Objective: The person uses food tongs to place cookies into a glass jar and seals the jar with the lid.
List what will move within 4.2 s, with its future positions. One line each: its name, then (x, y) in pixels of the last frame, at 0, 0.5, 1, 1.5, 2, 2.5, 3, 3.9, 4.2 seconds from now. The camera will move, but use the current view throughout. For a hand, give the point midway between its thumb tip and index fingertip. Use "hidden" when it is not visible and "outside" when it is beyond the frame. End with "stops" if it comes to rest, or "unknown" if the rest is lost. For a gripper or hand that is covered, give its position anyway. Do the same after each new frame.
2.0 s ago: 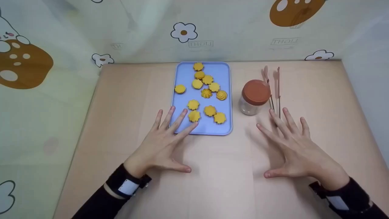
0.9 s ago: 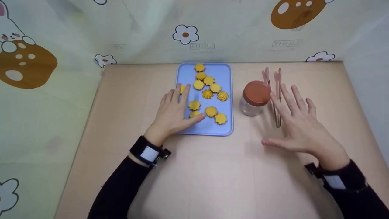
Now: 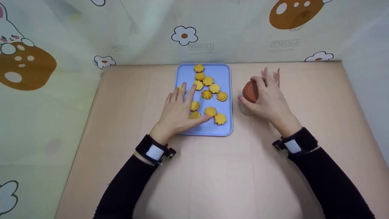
clear glass jar: (249, 105) (241, 106) (223, 123) (221, 134) (222, 140) (222, 142) (227, 152) (223, 140) (224, 143)
round brown jar lid: (256, 91) (249, 92) (232, 115) (226, 131) (227, 137) (226, 140) (230, 148) (232, 134) (233, 138)
left hand: (200, 102) (205, 101) (224, 123) (226, 132) (227, 138) (228, 141) (232, 153) (229, 139) (229, 141)
right hand: (244, 90) (237, 90) (219, 113) (213, 129) (212, 136) (213, 141) (221, 152) (221, 132) (221, 143)

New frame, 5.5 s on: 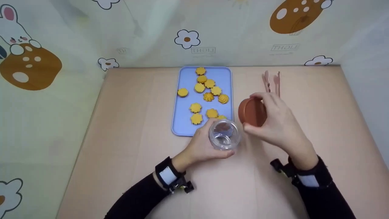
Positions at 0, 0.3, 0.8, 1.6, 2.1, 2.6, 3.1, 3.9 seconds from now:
clear glass jar: (224, 136) (224, 140) (224, 141) (222, 145) stops
pink food tongs: (274, 92) (274, 92) (274, 92) (274, 92) (274, 92) (277, 105) (287, 103) (261, 97)
left hand: (229, 139) (226, 142) (225, 143) (225, 150) stops
right hand: (246, 113) (249, 110) (247, 112) (248, 111) (260, 107) (275, 111) (287, 105) (262, 101)

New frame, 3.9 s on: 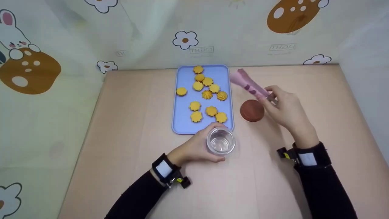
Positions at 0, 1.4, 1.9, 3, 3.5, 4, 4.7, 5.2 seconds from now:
pink food tongs: (257, 91) (232, 92) (232, 92) (232, 95) (231, 97) (235, 91) (243, 117) (254, 127)
yellow flower-shaped cookie: (214, 88) (214, 88) (214, 88) (214, 88) (213, 90) (216, 83) (219, 108) (227, 118)
right hand: (259, 96) (233, 95) (233, 96) (232, 100) (232, 102) (238, 96) (253, 118) (265, 128)

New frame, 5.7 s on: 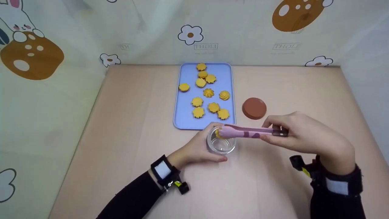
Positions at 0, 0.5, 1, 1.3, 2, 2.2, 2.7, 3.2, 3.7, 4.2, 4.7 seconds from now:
pink food tongs: (252, 133) (249, 138) (250, 120) (245, 107) (244, 112) (243, 113) (243, 114) (242, 119) (242, 118) (242, 119) (247, 110)
yellow flower-shaped cookie: (221, 133) (218, 139) (218, 145) stops
right hand: (261, 139) (256, 143) (258, 129) (250, 114) (249, 119) (249, 120) (249, 120) (248, 124) (249, 123) (249, 123) (256, 118)

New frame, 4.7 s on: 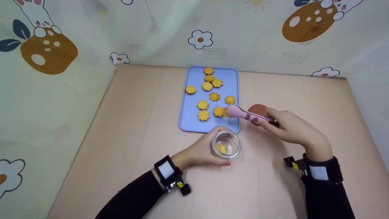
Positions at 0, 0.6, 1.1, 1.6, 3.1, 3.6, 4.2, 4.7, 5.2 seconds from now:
pink food tongs: (252, 117) (262, 125) (257, 136) (254, 140) (257, 115) (247, 104) (239, 113) (237, 116) (237, 118)
yellow flower-shaped cookie: (229, 113) (232, 121) (226, 136) (224, 143) (230, 148) stops
right hand: (261, 126) (272, 133) (267, 142) (265, 145) (264, 125) (250, 111) (241, 121) (240, 123) (240, 125)

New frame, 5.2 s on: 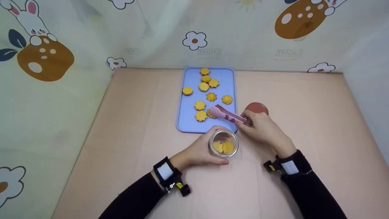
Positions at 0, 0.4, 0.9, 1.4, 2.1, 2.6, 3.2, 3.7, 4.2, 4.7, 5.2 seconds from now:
pink food tongs: (234, 117) (234, 118) (234, 117) (239, 111) (256, 110) (256, 127) (257, 133) (254, 138) (252, 140) (252, 138) (253, 133)
golden flower-shaped cookie: (212, 113) (212, 113) (213, 112) (217, 104) (226, 104) (223, 128) (224, 136) (224, 142) stops
right hand: (237, 124) (238, 125) (239, 124) (242, 117) (261, 120) (266, 135) (267, 141) (266, 144) (262, 145) (261, 143) (261, 138)

